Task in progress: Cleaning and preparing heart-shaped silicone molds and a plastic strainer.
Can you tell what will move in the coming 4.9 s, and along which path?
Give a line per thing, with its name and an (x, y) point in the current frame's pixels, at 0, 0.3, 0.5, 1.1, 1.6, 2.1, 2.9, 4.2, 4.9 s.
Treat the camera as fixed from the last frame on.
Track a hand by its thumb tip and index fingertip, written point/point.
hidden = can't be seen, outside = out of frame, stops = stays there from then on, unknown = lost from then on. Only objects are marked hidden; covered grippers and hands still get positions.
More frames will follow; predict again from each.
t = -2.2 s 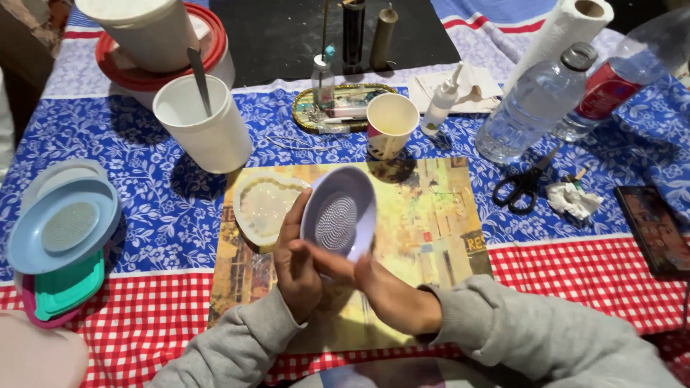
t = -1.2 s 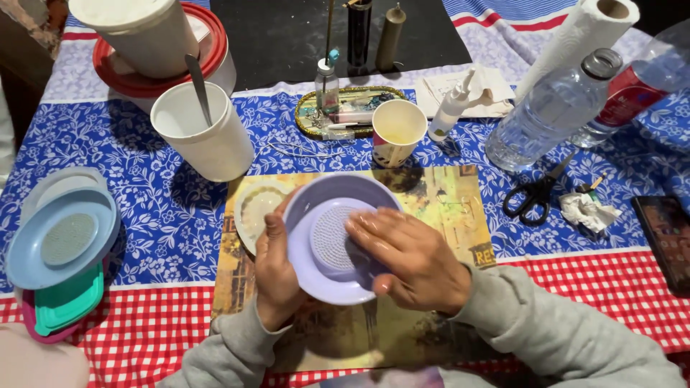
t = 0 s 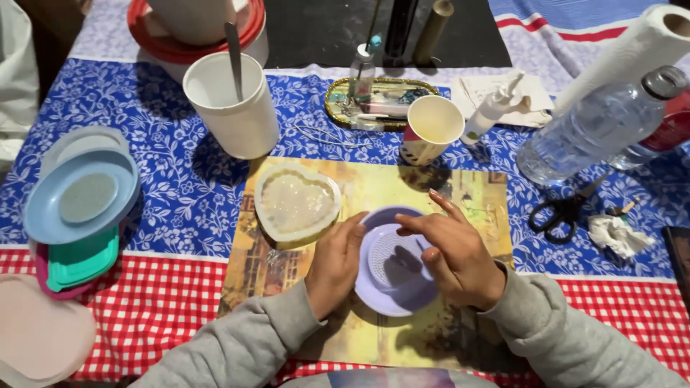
round lavender plastic strainer: (396, 260) (394, 264) (394, 264) (394, 264) (394, 264) (394, 264) (394, 264) (401, 284) (407, 286)
translucent white heart-shaped silicone mold: (296, 203) (296, 203) (296, 200) (309, 207) (422, 265) (540, 322) (512, 311) (494, 285) (528, 347)
left hand: (360, 225)/(366, 213) (318, 211)/(307, 213) (257, 184)/(244, 198) (284, 187)/(292, 171) (386, 211)/(387, 182) (456, 289)/(470, 240) (433, 275)/(445, 233) (416, 256)/(426, 213) (426, 302)/(449, 259)
right hand: (426, 250)/(399, 218) (427, 245)/(403, 218) (415, 241)/(398, 212) (404, 234)/(386, 210) (422, 261)/(405, 239) (417, 283)/(418, 286) (419, 278)/(416, 262) (416, 309)/(401, 289) (412, 288)/(407, 280)

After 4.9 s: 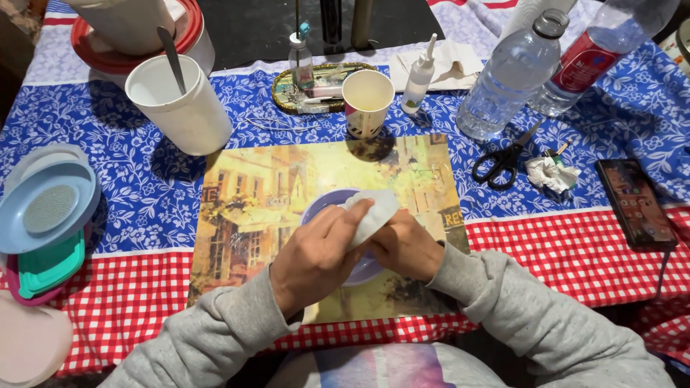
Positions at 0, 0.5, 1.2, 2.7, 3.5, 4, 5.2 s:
round lavender plastic strainer: (347, 237) (347, 237) (354, 240) (348, 236) (322, 231) stops
translucent white heart-shaped silicone mold: (372, 216) (373, 215) (355, 198) (325, 196) (312, 199) (356, 258) (356, 253)
left hand: (361, 244)/(368, 198) (360, 245)/(367, 203) (348, 216)/(344, 180) (319, 188)/(309, 167) (295, 182)/(294, 164) (352, 309)/(367, 273) (339, 278)/(340, 273)
right hand: (366, 247)/(357, 238) (363, 252)/(352, 242) (372, 258)/(351, 250) (370, 252)/(350, 242) (360, 240)/(353, 235) (366, 224)/(349, 208) (347, 226)/(344, 214)

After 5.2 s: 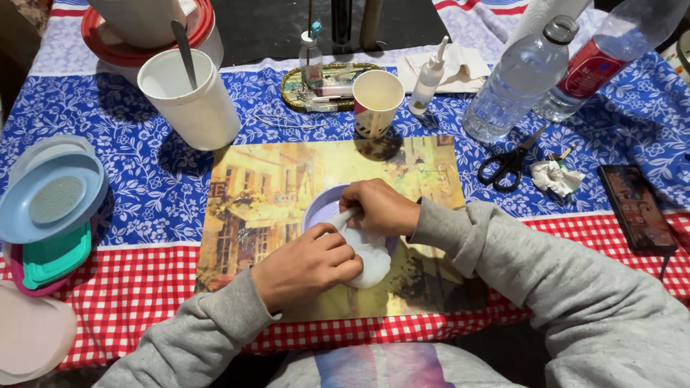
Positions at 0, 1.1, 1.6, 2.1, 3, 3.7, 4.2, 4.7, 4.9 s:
translucent white heart-shaped silicone mold: (361, 250) (359, 248) (358, 248) (334, 200) (305, 204) (310, 210) (328, 210) (325, 208) (328, 213)
left hand: (346, 274)/(347, 269) (338, 274)/(344, 263) (339, 276)/(345, 262) (326, 203)/(317, 182) (262, 176)/(290, 172) (268, 181)/(297, 178) (277, 184)/(306, 181) (271, 185)/(302, 181) (281, 187)/(309, 178)
right hand: (352, 223)/(349, 211) (352, 231)/(349, 210) (353, 230)/(350, 210) (362, 196)/(351, 197) (374, 237)/(360, 221) (347, 260)/(337, 191) (321, 306)/(296, 224) (338, 311)/(301, 235) (316, 278)/(302, 193)

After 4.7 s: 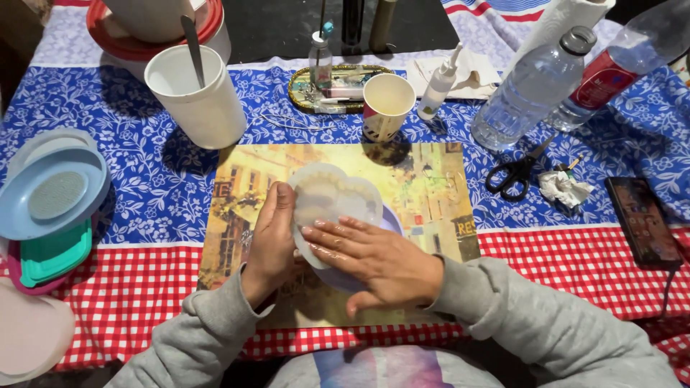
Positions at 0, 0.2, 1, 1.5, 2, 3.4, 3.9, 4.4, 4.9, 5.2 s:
translucent white heart-shaped silicone mold: (334, 212) (338, 218) (353, 226) (343, 228) (331, 217) (345, 221) (325, 213) (315, 220) (279, 197) (260, 186)
left hand: (280, 188)/(312, 184) (291, 190)/(319, 181) (307, 205)/(328, 215) (293, 205)/(316, 211) (287, 202)/(312, 204) (300, 212)/(323, 205) (266, 199)/(301, 190) (252, 187)/(298, 187) (232, 183)/(273, 175) (212, 164)/(243, 165)
right hand: (347, 319)/(310, 240) (327, 286)/(313, 197) (325, 273)/(318, 209) (363, 304)/(333, 272) (356, 252)/(358, 201) (325, 278)/(311, 212) (354, 296)/(339, 255) (373, 252)/(356, 200) (398, 204)/(380, 213) (416, 210)/(405, 211)

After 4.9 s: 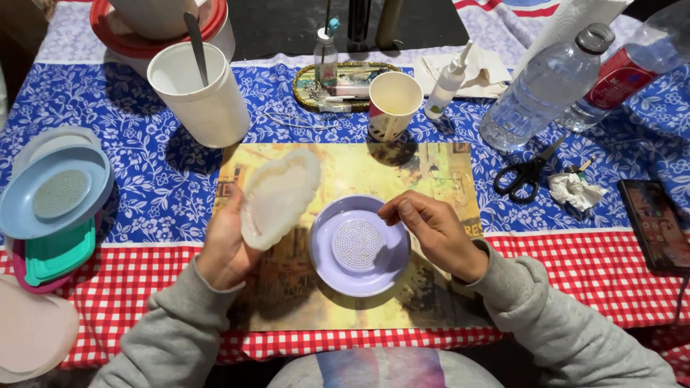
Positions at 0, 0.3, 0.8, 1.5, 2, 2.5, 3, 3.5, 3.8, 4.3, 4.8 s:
translucent white heart-shaped silicone mold: (280, 197) (261, 186) (264, 189) stops
crumpled white paper towel: (576, 191) (576, 191) (570, 189) (398, 255) (373, 262) (366, 240) (367, 238) (339, 238) (366, 228) (363, 236) (387, 227)
left hand: (233, 183)/(275, 175) (213, 164)/(244, 165) (234, 177)/(218, 163) (393, 280)/(406, 234) (380, 267)/(368, 229) (350, 241)/(344, 231) (356, 279)/(359, 220) (306, 220)/(341, 201) (316, 228)/(356, 213) (350, 241)/(369, 214) (331, 251)/(338, 216)
right hand: (401, 207)/(382, 215) (419, 213)/(408, 213) (570, 193)/(597, 192) (408, 258)/(397, 245) (386, 232)/(377, 234) (384, 245)/(394, 231) (389, 246)/(359, 236) (419, 250)/(350, 237) (330, 306)/(338, 224) (412, 209)/(380, 236) (391, 220)/(382, 200)

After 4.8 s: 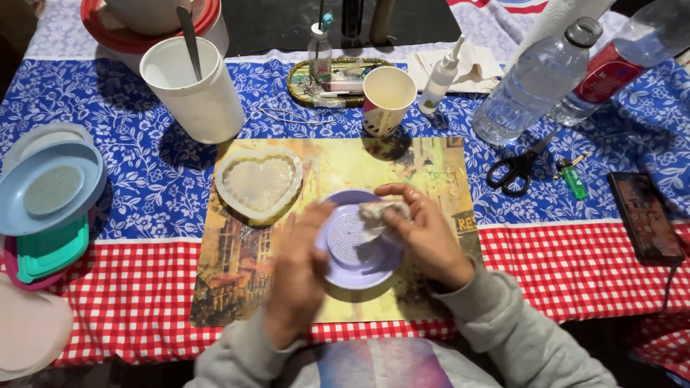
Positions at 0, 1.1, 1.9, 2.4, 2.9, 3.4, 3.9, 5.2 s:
round lavender plastic strainer: (356, 238) (348, 239) (348, 239) (342, 239) (356, 246) (339, 232) (340, 236) (344, 237)
crumpled white paper towel: (379, 218) (344, 249) (358, 217) (333, 225) (329, 218) (336, 197) (330, 227) (317, 243)
left hand: (324, 243)/(331, 209) (309, 244)/(304, 216) (309, 241)/(307, 215) (304, 233)/(299, 226) (310, 223)/(328, 202) (290, 221)/(306, 191) (291, 224)/(309, 195) (286, 223)/(308, 197)
right hand: (384, 213)/(375, 193) (361, 251)/(347, 244) (380, 229)/(371, 223) (347, 241)/(342, 221) (353, 226)/(335, 209) (360, 220)/(339, 192) (353, 235)/(343, 219) (348, 263)/(317, 244)

